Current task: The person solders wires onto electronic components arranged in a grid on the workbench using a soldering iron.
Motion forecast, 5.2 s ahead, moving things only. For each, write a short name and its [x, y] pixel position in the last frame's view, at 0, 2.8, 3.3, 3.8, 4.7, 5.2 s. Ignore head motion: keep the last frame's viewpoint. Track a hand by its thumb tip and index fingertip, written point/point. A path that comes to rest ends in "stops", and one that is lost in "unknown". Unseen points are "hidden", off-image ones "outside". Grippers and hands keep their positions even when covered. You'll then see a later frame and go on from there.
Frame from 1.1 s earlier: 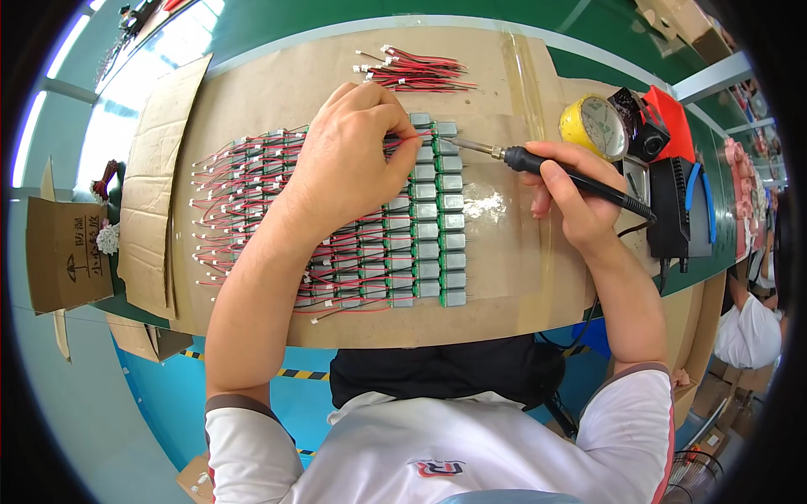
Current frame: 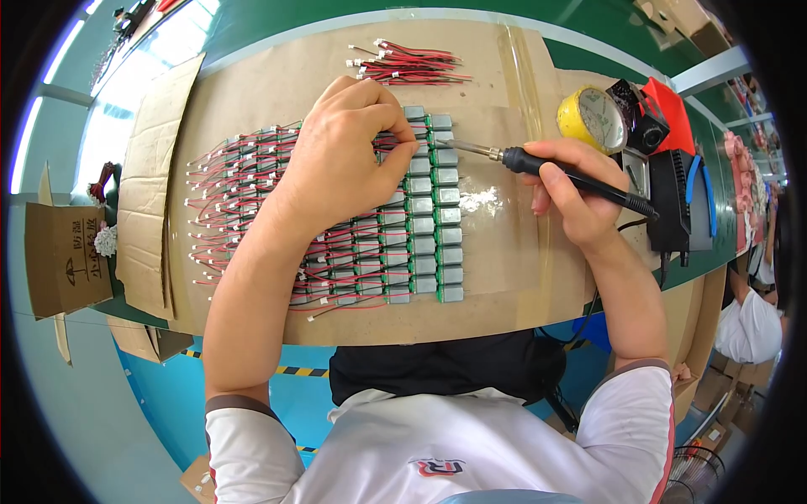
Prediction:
black soldering iron: [545, 168] [545, 168] [542, 160] [544, 155] [562, 151] [563, 151]
right hand: [543, 168]/[528, 147] [545, 168]/[527, 148] [541, 162]/[528, 139] [538, 156]/[526, 129] [541, 151]/[534, 116] [542, 151]/[534, 119]

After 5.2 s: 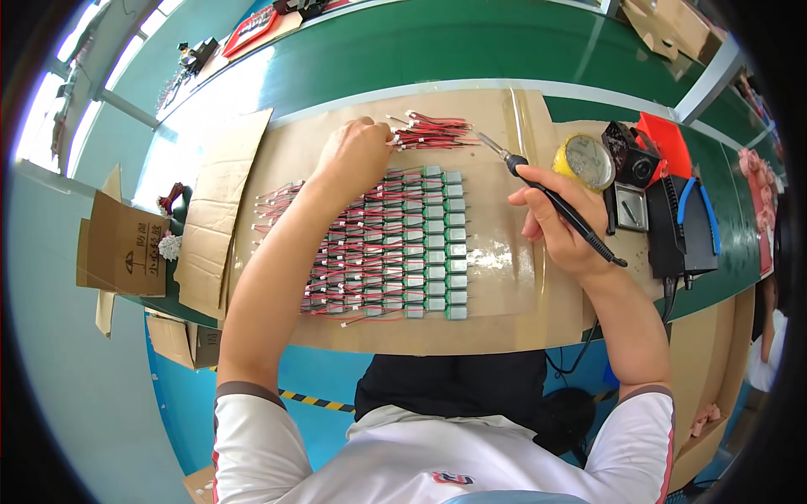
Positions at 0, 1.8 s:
black soldering iron: [545, 193] [527, 208]
red and black connector wire: [392, 144] [427, 219]
left hand: [387, 146]/[383, 140] [457, 222]/[454, 216]
right hand: [527, 195]/[519, 170] [504, 220]/[498, 197]

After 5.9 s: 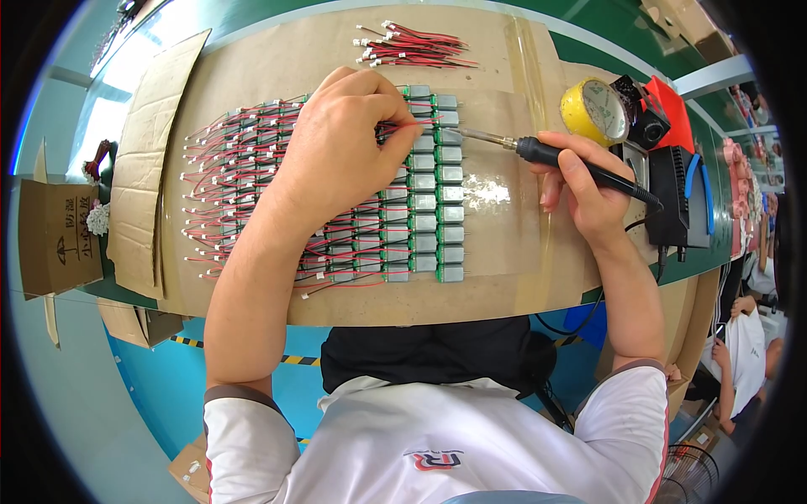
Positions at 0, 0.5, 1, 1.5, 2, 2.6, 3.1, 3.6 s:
left hand: [409, 128]/[401, 122] [417, 125]/[414, 113] [406, 138]/[402, 130] [408, 140]/[401, 132] stops
right hand: [559, 156]/[541, 133] [562, 154]/[543, 133] [557, 168]/[539, 144] [551, 170]/[534, 145] [549, 170]/[532, 146] [550, 171]/[532, 146] [555, 169]/[537, 145] [555, 166]/[538, 144]

